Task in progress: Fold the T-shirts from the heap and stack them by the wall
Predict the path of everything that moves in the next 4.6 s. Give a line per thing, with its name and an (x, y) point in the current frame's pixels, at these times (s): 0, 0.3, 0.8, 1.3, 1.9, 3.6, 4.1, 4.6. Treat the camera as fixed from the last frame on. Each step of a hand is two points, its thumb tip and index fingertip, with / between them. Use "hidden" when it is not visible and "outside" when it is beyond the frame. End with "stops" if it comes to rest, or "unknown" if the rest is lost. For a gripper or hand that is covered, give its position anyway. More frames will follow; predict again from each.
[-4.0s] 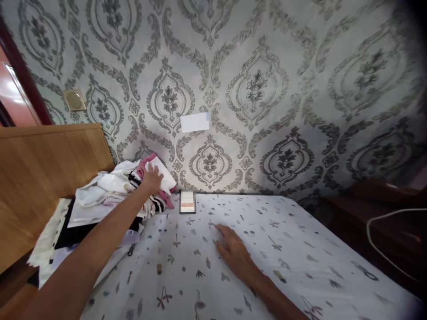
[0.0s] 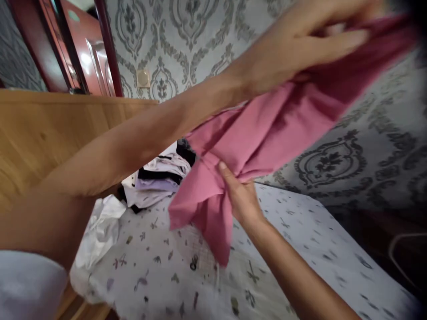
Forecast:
pink T-shirt with yellow smiley print: (267, 138) (262, 245) (254, 247) (246, 249) (262, 253) (294, 208) (257, 282) (265, 297)
crumpled white T-shirt: (99, 233) (99, 233) (127, 163) stops
right hand: (221, 161)/(217, 157) (276, 247)/(282, 239) unknown

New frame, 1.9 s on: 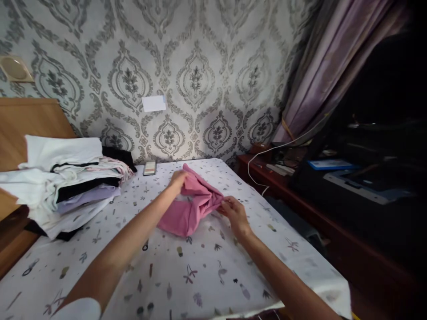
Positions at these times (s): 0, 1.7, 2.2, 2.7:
pink T-shirt with yellow smiley print: (192, 204) (195, 166) (195, 222) (196, 228)
right hand: (219, 198)/(222, 202) (334, 39)/(333, 33) (210, 178)/(208, 175) (144, 211)/(136, 212)

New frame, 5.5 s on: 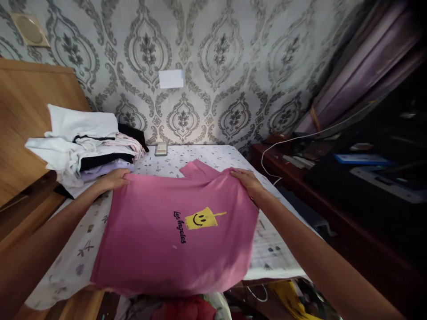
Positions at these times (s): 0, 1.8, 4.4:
pink T-shirt with yellow smiley print: (180, 227) (186, 193) (185, 200)
left hand: (129, 182)/(126, 180) (208, 150)/(211, 149) (142, 166)/(142, 167)
right hand: (227, 172)/(229, 173) (235, 173)/(236, 177) (199, 150)/(201, 149)

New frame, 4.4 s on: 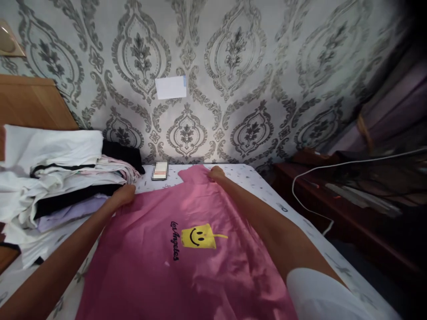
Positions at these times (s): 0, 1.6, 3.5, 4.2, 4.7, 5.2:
pink T-shirt with yellow smiley print: (187, 249) (195, 235) (192, 253) (196, 266) (204, 303) (197, 275)
left hand: (130, 197)/(132, 197) (145, 185)/(144, 180) unknown
right hand: (205, 174)/(208, 172) (219, 156)/(217, 152) (263, 202)/(263, 202) outside outside unknown

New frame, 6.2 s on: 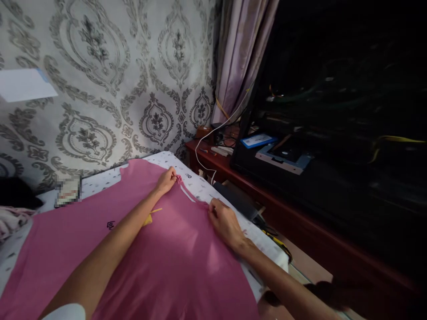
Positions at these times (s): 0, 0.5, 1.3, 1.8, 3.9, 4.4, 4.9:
pink T-shirt with yellow smiley print: (140, 244) (142, 249) (121, 265) (112, 273) (121, 252) (129, 274) (118, 290)
left hand: (174, 178)/(177, 176) (146, 202)/(145, 191) (80, 259)/(77, 236) outside (26, 232)/(35, 233) (8, 287)/(47, 257) outside/(37, 262)
right hand: (212, 211)/(210, 214) (151, 194)/(148, 194) (116, 232)/(117, 222) outside (148, 161)/(149, 157) unknown

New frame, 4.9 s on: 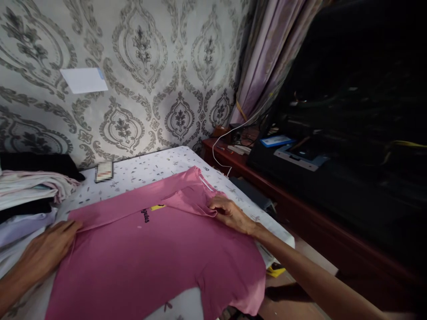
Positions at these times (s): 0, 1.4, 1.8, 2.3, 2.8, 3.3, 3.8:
pink T-shirt with yellow smiley print: (157, 244) (159, 241) (155, 245) (150, 240) (154, 246) (157, 238) (160, 236)
left hand: (70, 234)/(91, 218) (92, 208)/(92, 213) (91, 208)/(93, 213) (90, 209)/(93, 211) (91, 210)/(92, 211) (112, 202)/(116, 196) (81, 218)/(79, 209)
right hand: (209, 209)/(214, 216) (185, 177)/(183, 171) (194, 176)/(195, 170) (187, 188)/(190, 191) (177, 219)/(173, 219) (163, 197)/(160, 190) (180, 178)/(178, 173)

